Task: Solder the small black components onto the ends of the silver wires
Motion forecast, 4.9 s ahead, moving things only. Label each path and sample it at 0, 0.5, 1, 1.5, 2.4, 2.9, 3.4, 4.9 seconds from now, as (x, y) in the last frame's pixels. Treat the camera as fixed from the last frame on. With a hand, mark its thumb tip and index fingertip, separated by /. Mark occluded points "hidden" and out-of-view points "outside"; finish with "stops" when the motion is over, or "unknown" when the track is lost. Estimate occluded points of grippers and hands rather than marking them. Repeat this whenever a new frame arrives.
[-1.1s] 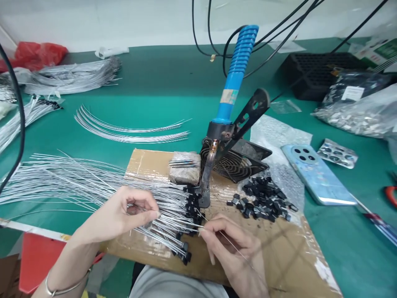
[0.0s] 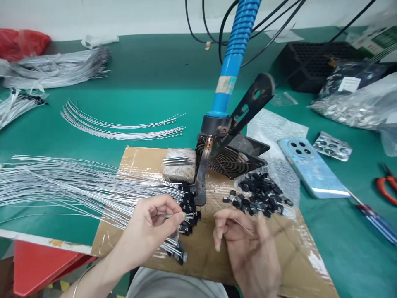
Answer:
thin solder wire: (247, 230) (229, 242) (230, 239) (233, 238) (236, 244) (232, 240) (234, 235) (256, 248)
left hand: (186, 212)/(181, 223) (188, 214)/(181, 225) (189, 216)/(184, 226) (188, 219)/(185, 231) (187, 212)/(185, 224) (187, 214)/(186, 224) (186, 215)/(185, 228) (187, 214)/(189, 221)
right hand: (256, 213)/(219, 218) (198, 219)/(190, 214) (198, 220)/(193, 221) (200, 222)/(196, 230) (206, 217)/(194, 213) (199, 219)/(194, 217) (201, 219)/(196, 225) (227, 202)/(226, 202)

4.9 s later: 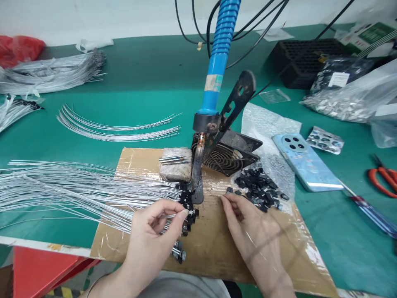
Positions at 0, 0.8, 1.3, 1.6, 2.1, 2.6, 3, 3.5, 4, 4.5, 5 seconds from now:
silver wire pair: (108, 204) (113, 211) (112, 208) (112, 207) (111, 205) (114, 201) stops
thin solder wire: (253, 243) (242, 240) (234, 241) (234, 241) (235, 239) (233, 237) (232, 229) stops
small black component: (228, 193) (198, 215) (193, 215) (193, 215) (191, 207) (195, 199) (195, 193) stops
left hand: (184, 212)/(186, 219) (188, 216)/(188, 223) (187, 214)/(188, 221) (188, 214)/(190, 221) (187, 207)/(187, 214) (187, 199)/(188, 204) (188, 192)/(188, 196) stops
right hand: (224, 199)/(223, 199) (204, 211)/(199, 210) (197, 214)/(191, 208) (198, 212)/(191, 207) (226, 211)/(220, 213) (210, 216)/(214, 228) (210, 204)/(216, 220) (210, 200)/(215, 217) stops

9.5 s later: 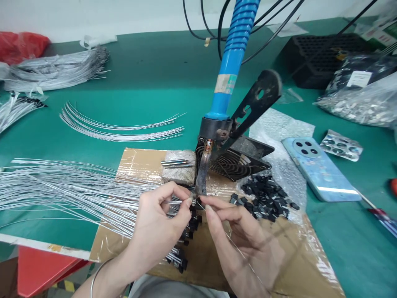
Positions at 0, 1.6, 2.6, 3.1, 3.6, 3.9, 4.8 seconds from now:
silver wire pair: hidden (133, 130) (115, 191) (120, 205) (112, 207) stops
thin solder wire: (234, 244) hidden hidden (231, 258) (226, 261) (246, 233) (237, 249)
left hand: (190, 199)/(191, 208) (141, 126)/(142, 128) (117, 191)/(110, 197) (144, 217)/(136, 226) (186, 238)/(191, 237) (188, 220)/(184, 231) (190, 220)/(184, 231)

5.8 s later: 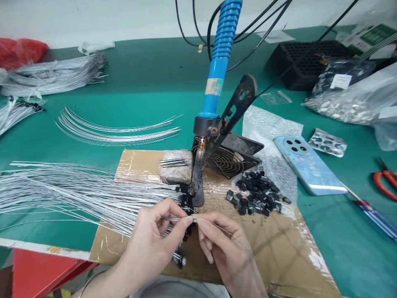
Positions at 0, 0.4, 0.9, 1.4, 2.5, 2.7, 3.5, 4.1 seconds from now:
thin solder wire: (232, 236) (235, 243) (231, 240) (230, 238) (233, 232) (233, 232) (275, 243) (263, 239)
left hand: (188, 215)/(184, 228) (187, 213)/(186, 228) (185, 212)/(184, 224) (184, 214)/(185, 228) (184, 217)/(184, 231) (184, 215)/(184, 228) (182, 210)/(183, 216) (183, 211)/(187, 218)
right hand: (200, 220)/(194, 225) (199, 219)/(193, 221) (196, 217)/(192, 216) (197, 218)/(193, 221) (197, 221)/(195, 227) (197, 220)/(194, 225) (240, 205)/(231, 204) (226, 199)/(226, 198)

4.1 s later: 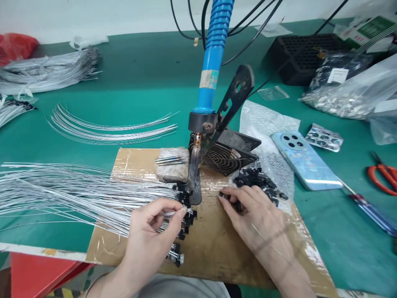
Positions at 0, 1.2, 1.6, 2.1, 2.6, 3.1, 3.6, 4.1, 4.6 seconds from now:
thin solder wire: (261, 235) (269, 241) (241, 235) (237, 242) (238, 243) (230, 241) (230, 234) (232, 230) (232, 230)
small black component: (222, 195) (217, 211) (195, 215) (193, 217) (195, 215) (192, 205) (191, 196) (192, 192) (191, 192)
left hand: (180, 210)/(184, 216) (177, 208)/(179, 217) (186, 215)/(187, 220) (188, 216)/(187, 222) (187, 214)/(187, 220) (185, 204)/(186, 209) (184, 195)/(186, 202) (185, 191)/(186, 198) (185, 191)/(186, 198)
right hand: (223, 196)/(224, 195) (215, 206)/(218, 208) (200, 207)/(201, 212) (197, 211)/(197, 214) (219, 211)/(198, 207) (217, 216)/(218, 235) (210, 208)/(214, 226) (208, 204)/(215, 221) (208, 203)/(215, 222)

